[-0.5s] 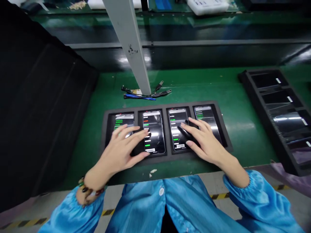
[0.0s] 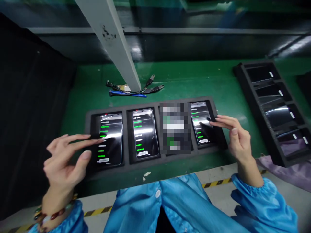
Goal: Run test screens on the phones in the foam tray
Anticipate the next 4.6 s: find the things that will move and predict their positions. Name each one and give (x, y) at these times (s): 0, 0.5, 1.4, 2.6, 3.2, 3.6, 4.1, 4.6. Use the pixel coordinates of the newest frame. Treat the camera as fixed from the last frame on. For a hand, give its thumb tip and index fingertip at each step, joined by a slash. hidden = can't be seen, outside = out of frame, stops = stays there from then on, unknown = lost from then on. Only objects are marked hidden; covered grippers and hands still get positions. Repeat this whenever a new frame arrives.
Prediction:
dark foam tray with four lit phones: (158, 133) (158, 133) (158, 133) (158, 133) (158, 133) (162, 132) (149, 133) (149, 133)
left hand: (89, 150)/(94, 144) (94, 145)/(100, 136) (161, 140)/(170, 130) (95, 151)/(105, 141) (87, 159)/(99, 149) (102, 148)/(111, 133) (151, 127)/(158, 114) (152, 136)/(158, 123)
right hand: (233, 130)/(216, 120) (217, 124)/(206, 113) (217, 135)/(203, 123) (161, 147)/(147, 139) (164, 146)/(149, 139) (214, 108)/(209, 99) (194, 122)/(186, 111) (193, 130)/(184, 119)

